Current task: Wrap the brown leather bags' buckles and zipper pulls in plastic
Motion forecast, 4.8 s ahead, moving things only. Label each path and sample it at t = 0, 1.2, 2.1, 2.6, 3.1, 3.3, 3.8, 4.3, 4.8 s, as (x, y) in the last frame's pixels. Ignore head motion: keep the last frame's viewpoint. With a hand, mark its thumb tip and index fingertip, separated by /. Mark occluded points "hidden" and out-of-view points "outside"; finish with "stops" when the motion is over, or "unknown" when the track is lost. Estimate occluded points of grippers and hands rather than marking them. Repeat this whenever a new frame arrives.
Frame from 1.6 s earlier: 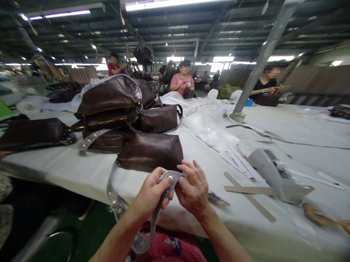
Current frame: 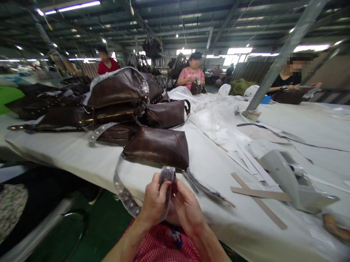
left hand: (169, 182)/(167, 184) (178, 193)/(173, 192) (178, 201)/(177, 199) (175, 201)/(175, 198) (176, 199)/(176, 195) (174, 199)/(173, 188) (176, 206)/(176, 196) (180, 196)/(177, 197) (175, 202)/(177, 202)
right hand: (178, 180)/(168, 175) (178, 186)/(172, 187) (178, 190)/(171, 189) (171, 191)/(171, 185) (174, 192)/(173, 187) (176, 193)/(175, 187) (176, 183)/(174, 185) (178, 194)/(170, 187) (178, 191)/(178, 183)

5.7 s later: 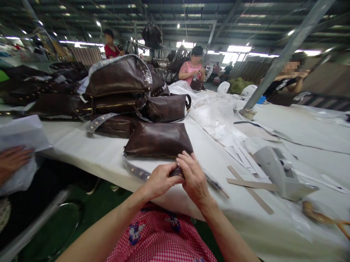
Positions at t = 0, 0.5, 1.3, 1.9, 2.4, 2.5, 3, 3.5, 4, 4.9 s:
brown leather bag with plastic-wrapped studded strap: (159, 141) (159, 142) (160, 144) (160, 144) (161, 143) (161, 143) (163, 142) (163, 141) (168, 143) (169, 144)
left hand: (183, 180)/(183, 178) (178, 176)/(181, 175) (179, 174)/(182, 171) (176, 170)/(177, 168) (175, 171)/(177, 171) (176, 173)/(178, 173) (174, 171)/(174, 174) (177, 169)/(176, 174) (180, 162)/(178, 167) (183, 165)/(180, 170)
right hand: (181, 172)/(178, 163) (185, 169)/(184, 162) (182, 163)/(183, 159) (180, 164)/(180, 156) (179, 167)/(174, 156) (181, 167)/(175, 158) (184, 172)/(176, 158) (202, 149)/(207, 153) (196, 156)/(197, 157) (189, 163)/(190, 165)

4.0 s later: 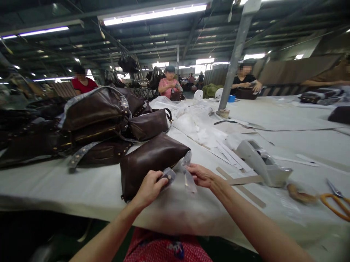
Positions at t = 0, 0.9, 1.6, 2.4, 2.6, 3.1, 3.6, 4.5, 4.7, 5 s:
brown leather bag with plastic-wrapped studded strap: (152, 162) (153, 163) (154, 163) (155, 164) (154, 164) (155, 164) (160, 155) stops
brown cardboard strip with white back: (243, 180) (243, 180) (243, 180) (243, 180) (243, 180) (243, 180) (230, 176) (198, 203) (197, 200) (194, 198)
left hand: (166, 179)/(166, 185) (169, 182)/(168, 188) (171, 182)/(169, 189) (173, 186)/(168, 193) (172, 186)/(168, 192) (176, 181)/(170, 187) (177, 163)/(172, 169) (178, 163)/(173, 168) (179, 165)/(174, 170) (179, 166)/(175, 170)
right hand: (181, 168)/(183, 168) (175, 178)/(178, 179) (175, 178)/(177, 181) (175, 178)/(178, 182) (176, 179)/(177, 181) (210, 182)/(206, 183) (233, 178)/(230, 179) (183, 182)/(185, 188) (183, 180)/(184, 185) (182, 180)/(183, 184)

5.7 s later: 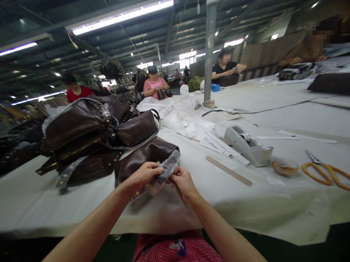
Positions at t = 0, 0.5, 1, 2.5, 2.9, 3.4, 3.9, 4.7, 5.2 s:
brown leather bag with plastic-wrapped studded strap: (146, 159) (145, 166) (143, 168) (145, 170) (146, 170) (150, 168) (150, 167) stops
brown cardboard strip with white back: (176, 187) (176, 195) (168, 188) (162, 179) (167, 183) (169, 187) (170, 190) (166, 187) (170, 189)
left hand: (166, 170)/(165, 174) (165, 179)/(164, 186) (164, 182)/(165, 187) (168, 187)/(169, 190) (167, 189)/(167, 180) (169, 191)/(168, 173) (167, 195)/(171, 185) (166, 190)/(170, 189) (167, 192)/(170, 189)
right hand: (165, 174)/(174, 174) (171, 190)/(174, 185) (169, 188)/(176, 185) (174, 187)/(170, 191) (170, 189)/(171, 191) (172, 188)/(170, 193) (172, 187)/(169, 191) (171, 188)/(166, 188) (173, 186)/(168, 191)

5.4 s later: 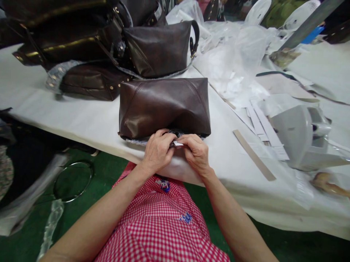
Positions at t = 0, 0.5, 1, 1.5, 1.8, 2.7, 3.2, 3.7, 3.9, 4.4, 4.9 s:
brown leather bag with plastic-wrapped studded strap: (164, 108) (164, 107) (165, 107) (165, 107) (166, 106) (158, 110) (154, 110) (159, 110) (163, 108) (173, 103) (172, 106)
brown cardboard strip with white back: (178, 143) (177, 143) (179, 144) (178, 146) (178, 145) (173, 138) (177, 139) (184, 134) (191, 133) (199, 127) (199, 131)
piece of clear tape: hidden hidden hidden hidden hidden hidden hidden (339, 142) outside (281, 147) (204, 139)
left hand: (173, 147)/(177, 142) (175, 144)/(176, 144) (173, 144)/(176, 143) (173, 144)/(176, 143) (173, 144)/(176, 143) (174, 143)/(174, 141) (178, 140)/(175, 135) (185, 136)/(182, 132) (191, 136)/(188, 130) (195, 133)/(194, 124) (197, 136)/(196, 129)
right hand: (185, 144)/(177, 146) (181, 143)/(174, 143) (184, 143)/(176, 145) (183, 150)/(182, 155) (185, 152)/(185, 154) (174, 142)/(175, 144) (346, 130)/(333, 135) (336, 135)/(339, 143) outside unknown

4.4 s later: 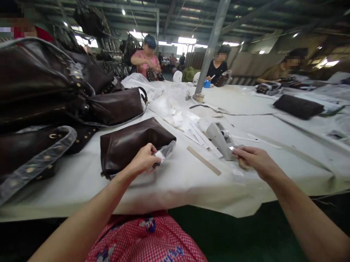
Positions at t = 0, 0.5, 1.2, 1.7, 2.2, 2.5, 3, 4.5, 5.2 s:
brown cardboard strip with white back: (159, 156) (159, 159) (160, 160) (160, 161) (159, 163) (159, 163) (160, 164) hidden hidden
piece of clear tape: (208, 153) (162, 163) (162, 162) (164, 167) (161, 167) (162, 167) (162, 168) hidden hidden
left hand: (158, 161)/(155, 154) (159, 163)/(157, 158) (162, 163)/(157, 161) (159, 162)/(156, 157) (159, 163)/(159, 160) (159, 164)/(159, 161) (160, 166)/(160, 162) (143, 143)/(146, 141) (39, 177)/(36, 175)

